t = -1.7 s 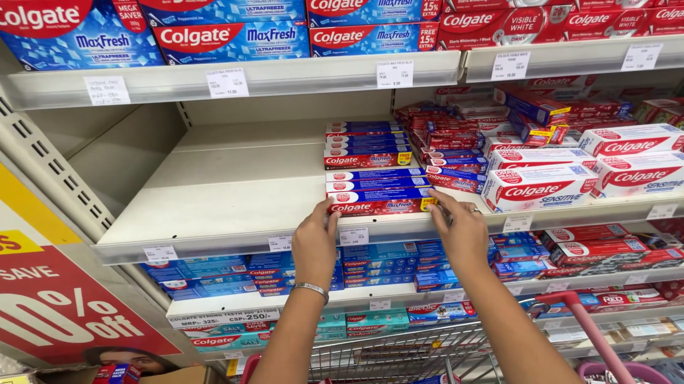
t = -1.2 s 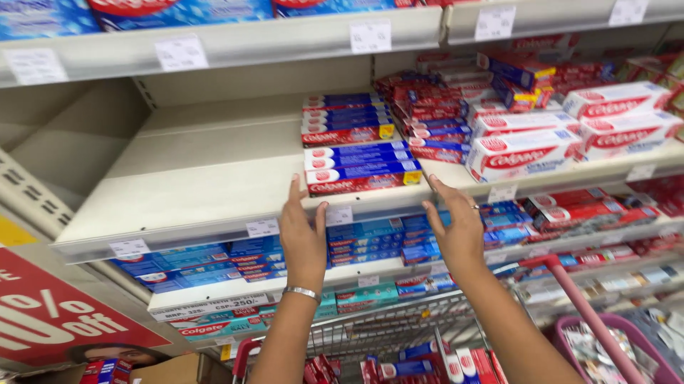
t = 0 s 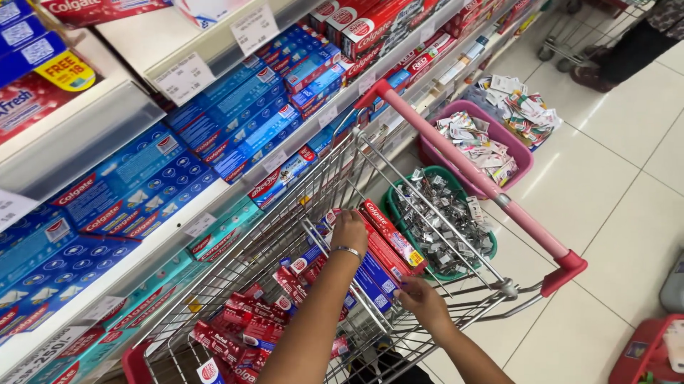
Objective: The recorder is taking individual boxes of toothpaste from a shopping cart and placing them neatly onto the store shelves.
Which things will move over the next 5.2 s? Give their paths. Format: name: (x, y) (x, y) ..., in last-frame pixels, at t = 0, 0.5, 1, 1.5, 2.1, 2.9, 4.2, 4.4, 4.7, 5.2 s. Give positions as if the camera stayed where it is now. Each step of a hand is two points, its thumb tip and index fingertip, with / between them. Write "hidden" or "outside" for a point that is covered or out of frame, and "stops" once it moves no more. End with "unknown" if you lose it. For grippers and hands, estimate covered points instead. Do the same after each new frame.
red and blue Colgate MaxFresh box: (385, 252) (381, 247) (382, 249) (381, 241) (328, 235) outside outside outside outside outside
blue-topped red Colgate toothpaste box: (107, 9) (107, 9) (107, 9) (107, 9) (107, 9) (107, 9) (107, 9) (107, 9) (107, 9) (69, 47)
left hand: (366, 230)/(353, 211) (355, 225)/(347, 212) (346, 204)/(340, 209) (344, 210)/(334, 199) (277, 233)/(266, 208) outside outside outside outside outside
right hand: (396, 293)/(402, 281) (389, 304)/(396, 279) (402, 279)/(409, 262) (424, 264)/(431, 240) (399, 229)/(400, 200) (129, 164)/(104, 97) (81, 108)/(63, 77) (77, 105)/(60, 76) (74, 101)/(59, 74) (80, 66)/(71, 45)

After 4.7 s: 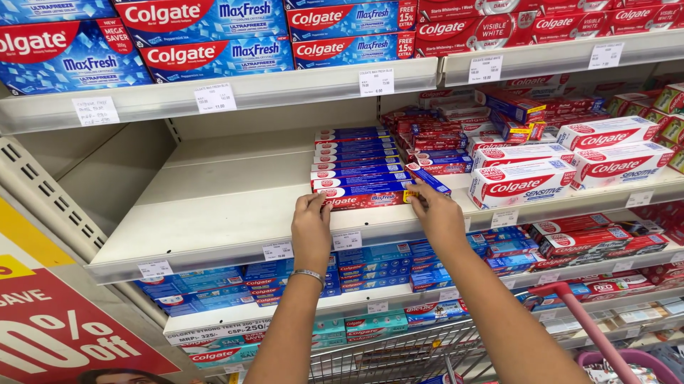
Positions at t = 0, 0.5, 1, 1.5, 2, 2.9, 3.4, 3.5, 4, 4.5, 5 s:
red and blue Colgate MaxFresh box: hidden hidden hidden hidden hidden outside outside outside outside outside (479, 357)
blue-topped red Colgate toothpaste box: (429, 180) (420, 177) (420, 172) (437, 155) (431, 158) (440, 154) stops
left hand: (328, 204)/(323, 195) (328, 204)/(322, 194) (341, 205)/(338, 189) (345, 205)/(344, 200) (400, 177)/(408, 158) (480, 197)/(488, 174) (500, 382)/(504, 380) outside (469, 380)/(464, 376) (504, 358)/(489, 351) (444, 335)/(437, 311)
right hand: (408, 198)/(411, 186) (427, 188)/(429, 179) (433, 185)/(431, 169) (468, 158)/(450, 144) (458, 159)/(444, 148) (494, 183)/(486, 162) outside outside outside outside outside

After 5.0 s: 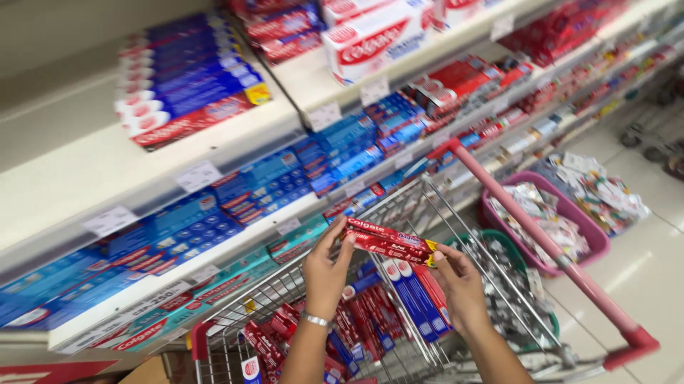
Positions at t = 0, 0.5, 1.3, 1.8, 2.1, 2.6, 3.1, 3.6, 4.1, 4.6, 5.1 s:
red and blue Colgate MaxFresh box: (390, 242) (308, 191) (220, 151) (211, 136) (211, 129) (211, 121) (204, 114) (205, 108) stops
red and blue Colgate MaxFresh box: hidden hidden hidden hidden hidden hidden hidden (439, 293) (450, 282) (450, 283) (443, 239)
left hand: (353, 237)/(343, 218) (243, 230)/(221, 204) (163, 184)/(153, 164) (157, 162)/(153, 149) (158, 157)/(155, 141) (168, 151)/(165, 143) (157, 147)/(142, 126) (410, 248)/(410, 233) (429, 267)/(424, 246) (435, 258)/(422, 251) (419, 226)/(406, 211)
right hand: (441, 256)/(437, 247) (375, 182)/(383, 148) (279, 133)/(274, 111) (267, 119)/(263, 101) (261, 112)/(257, 95) (256, 106)/(253, 90) (268, 108)/(258, 84) (426, 248)/(424, 233) (462, 327)/(467, 325) (453, 321)/(461, 315) (464, 273)/(482, 250)

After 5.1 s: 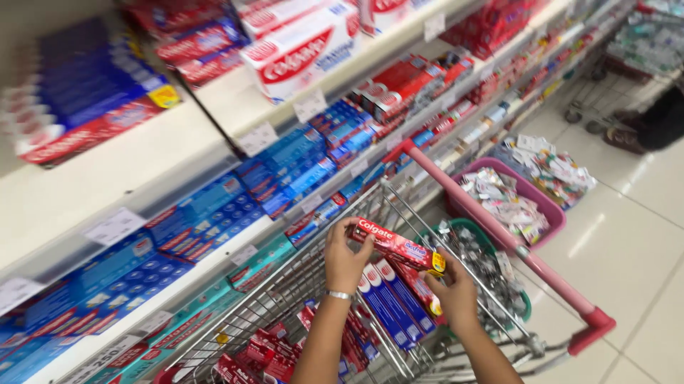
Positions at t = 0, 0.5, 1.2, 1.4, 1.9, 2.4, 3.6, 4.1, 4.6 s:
red and blue Colgate MaxFresh box: (397, 245) (269, 193) (142, 170) (139, 167) (134, 148) (135, 135) stops
red and blue Colgate MaxFresh box: hidden hidden hidden hidden hidden hidden (418, 281) (414, 265) (306, 178)
left hand: (371, 236)/(357, 222) (223, 220)/(179, 187) (94, 203)/(81, 189) (87, 197)/(73, 182) (74, 189)/(64, 165) (64, 175)/(34, 139) (398, 258)/(393, 243) (393, 238)/(381, 218) (246, 214)/(200, 192)
right hand: (422, 275)/(438, 249) (330, 198)/(332, 154) (197, 138)/(186, 126) (188, 136)/(178, 125) (177, 121)/(169, 110) (199, 152)/(182, 123) (442, 315)/(439, 310) (442, 293)/(438, 286) (365, 192)/(370, 162)

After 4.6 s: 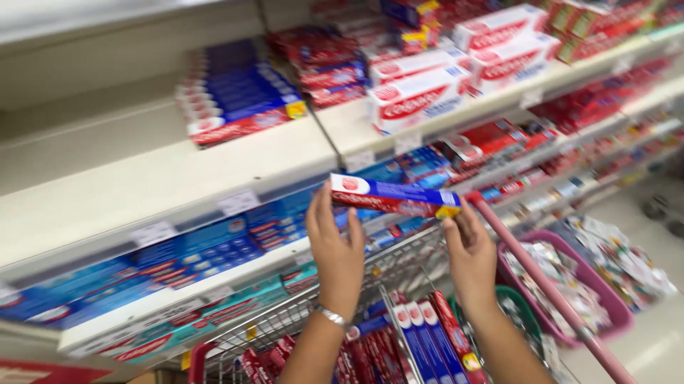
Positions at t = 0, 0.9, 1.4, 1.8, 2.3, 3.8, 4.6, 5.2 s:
red and blue Colgate MaxFresh box: (394, 197) (268, 150) (267, 149) (266, 135) stops
red and blue Colgate MaxFresh box: (440, 341) (440, 341) (440, 341) (440, 341) (440, 341) (446, 332) (451, 293) (353, 208)
left hand: (352, 211)/(326, 185) (216, 172)/(209, 162) (215, 185)/(208, 156) (231, 174)/(195, 148) (422, 276)/(420, 257) (425, 304)/(421, 291) (412, 267)/(408, 258) (300, 218)/(281, 200)
right hand: (447, 222)/(455, 197) (307, 145)/(311, 124) (309, 148)/(306, 117) (337, 164)/(330, 153) (430, 276)/(428, 266) outside/(458, 371) (485, 321)/(496, 317) (414, 208)/(415, 187)

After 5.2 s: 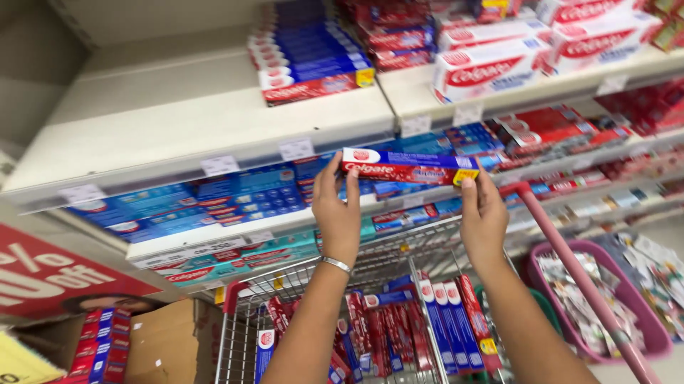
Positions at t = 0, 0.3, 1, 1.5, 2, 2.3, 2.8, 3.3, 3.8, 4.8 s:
red and blue Colgate MaxFresh box: (409, 169) (334, 131) (324, 124) (322, 106) stops
red and blue Colgate MaxFresh box: (464, 325) (464, 325) (464, 325) (464, 325) (464, 325) (464, 325) (470, 322) (467, 321) (475, 291) (314, 145)
left hand: (354, 172)/(338, 153) (280, 142)/(263, 129) (278, 135)/(266, 127) (314, 154)/(279, 124) (452, 282)/(459, 265) (454, 301)/(453, 299) (441, 299)/(436, 290) (446, 293)/(445, 279) (441, 262)/(442, 249) (266, 150)/(255, 137)
right hand: (468, 181)/(472, 161) (395, 130)/(402, 109) (372, 116)/(370, 99) (377, 140)/(378, 114) (463, 286)/(469, 270) (463, 346)/(468, 334) (445, 366)/(459, 349) (451, 361)/(465, 351) (508, 328)/(522, 328) (376, 139)/(378, 117)

